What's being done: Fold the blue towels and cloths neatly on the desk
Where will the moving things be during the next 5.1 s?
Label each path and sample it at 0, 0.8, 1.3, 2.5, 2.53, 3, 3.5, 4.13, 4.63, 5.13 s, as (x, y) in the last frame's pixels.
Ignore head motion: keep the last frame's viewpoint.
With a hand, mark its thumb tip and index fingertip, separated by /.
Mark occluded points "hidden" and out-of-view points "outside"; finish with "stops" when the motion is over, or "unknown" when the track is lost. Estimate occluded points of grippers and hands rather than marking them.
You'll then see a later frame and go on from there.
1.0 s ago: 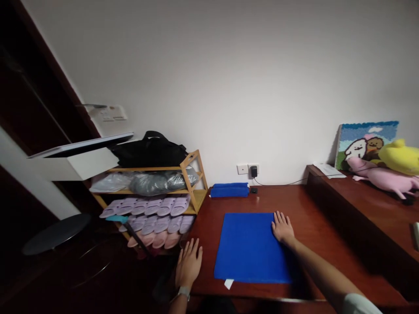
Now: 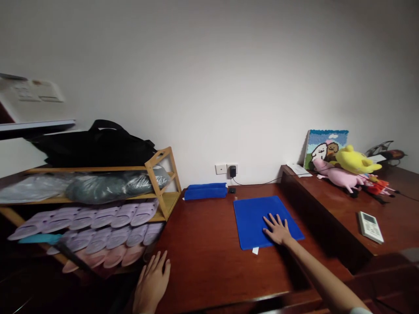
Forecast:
blue towel with white tag: (264, 221) (268, 199) stops
blue towel with white tag: (206, 191) (206, 191) (206, 191) (213, 249) (215, 248) (247, 274) (265, 267) (265, 264) (266, 282) outside
left hand: (166, 262)/(165, 250) (167, 264)/(165, 252) (167, 264)/(166, 252) (164, 263)/(165, 254) (164, 263)/(165, 253) (207, 290)/(214, 273) (203, 308)/(211, 282) (181, 304)/(188, 293) (159, 306)/(168, 303) (166, 296)/(166, 297)
right hand: (261, 229)/(262, 218) (258, 208)/(261, 200) (256, 203)/(257, 200) (229, 295)/(227, 297) (234, 293)/(233, 296) (287, 253)/(284, 258) (305, 231)/(305, 221) (330, 289)/(316, 274) unknown

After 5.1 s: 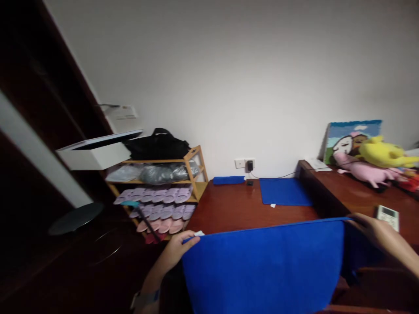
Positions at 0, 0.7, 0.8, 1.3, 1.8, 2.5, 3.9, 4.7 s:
blue towel with white tag: (268, 266) (246, 201) (248, 214) (246, 232) (252, 236) (248, 231) (246, 232) (245, 229)
left hand: (200, 236)/(200, 239) (190, 219)/(194, 216) (191, 234)/(195, 231) (178, 255)/(183, 255) (193, 251)/(196, 240) (209, 215)/(207, 208) stops
right hand: (347, 221)/(349, 222) (325, 210)/(321, 211) (320, 229)/(316, 232) (313, 251)/(309, 253) (293, 216)/(294, 209) (299, 221)/(299, 212) (283, 213)/(285, 206) (291, 212)/(293, 206)

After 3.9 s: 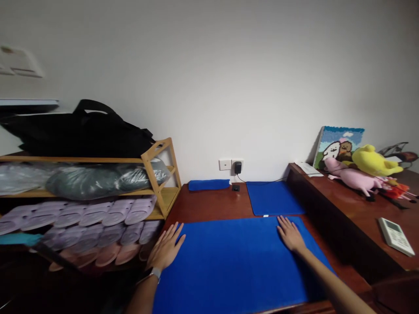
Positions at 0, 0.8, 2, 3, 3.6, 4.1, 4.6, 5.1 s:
blue towel with white tag: (239, 263) (238, 259) (247, 265) (251, 263) (246, 264) (251, 261) (255, 266) (253, 258)
left hand: (183, 237)/(182, 224) (183, 237)/(181, 225) (183, 236)/(181, 224) (181, 264)/(177, 247) (181, 271)/(179, 251) (185, 286)/(185, 263) (185, 290)/(186, 267) (189, 242)/(188, 230)
right hand: (277, 227)/(278, 218) (286, 225)/(286, 216) (295, 227)/(295, 217) (244, 250)/(244, 234) (308, 254)/(304, 236) (222, 284)/(224, 258) (314, 259)/(309, 238) (220, 233)/(222, 221)

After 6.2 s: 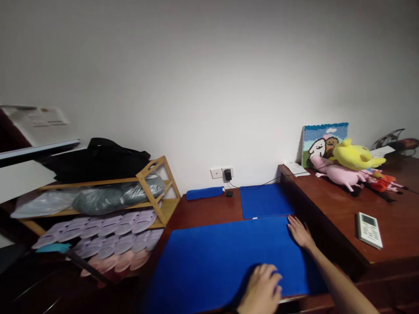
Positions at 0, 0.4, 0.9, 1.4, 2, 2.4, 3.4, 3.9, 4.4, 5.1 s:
blue towel with white tag: (232, 262) (235, 260) (235, 262) (213, 273) (192, 279) (194, 278) outside outside outside outside
left hand: (278, 287)/(281, 278) (320, 286)/(326, 287) (313, 280)/(313, 273) (236, 282)/(236, 283) outside outside outside outside outside outside
right hand: (289, 224)/(287, 217) (290, 223)/(287, 216) (290, 220)/(288, 220) (249, 207)/(247, 210) (173, 235)/(172, 239) (175, 237)/(172, 238) (217, 273)/(205, 271) (252, 292)/(240, 288) (283, 289)/(277, 281) (293, 277)/(288, 265)

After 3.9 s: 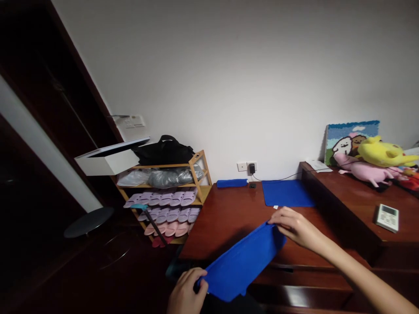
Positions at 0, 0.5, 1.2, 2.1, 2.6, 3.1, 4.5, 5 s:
blue towel with white tag: (242, 263) (254, 250) (258, 252) (275, 227) (246, 238) (243, 232) (245, 235) (245, 236)
left hand: (199, 277)/(205, 273) (209, 250)/(216, 246) (210, 237)/(209, 236) (238, 238)/(239, 242) (212, 247)/(211, 250) (210, 251)/(210, 249) (229, 217)/(225, 211) (238, 214)/(233, 207)
right hand: (276, 225)/(267, 224) (296, 221)/(293, 223) (303, 213)/(301, 212) (257, 188)/(252, 183) (268, 235)/(265, 226) (263, 222)/(262, 215) (260, 212)/(263, 206) (259, 214)/(263, 207)

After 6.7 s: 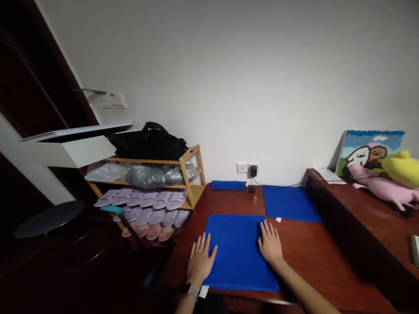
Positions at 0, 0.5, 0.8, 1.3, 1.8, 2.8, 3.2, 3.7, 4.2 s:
left hand: (216, 247)/(209, 234) (220, 245)/(215, 233) (261, 263)/(259, 247) (211, 269)/(206, 254) (209, 269)/(207, 253) (223, 221)/(220, 213) (216, 220)/(214, 212) (238, 239)/(234, 227) (216, 243)/(208, 232)
right hand: (261, 238)/(263, 224) (262, 265)/(267, 248) (262, 267)/(266, 250) (262, 267)/(266, 250) (257, 225)/(261, 216) (256, 226)/(262, 217) (257, 225)/(262, 216) (257, 225)/(262, 216) (260, 227)/(263, 217)

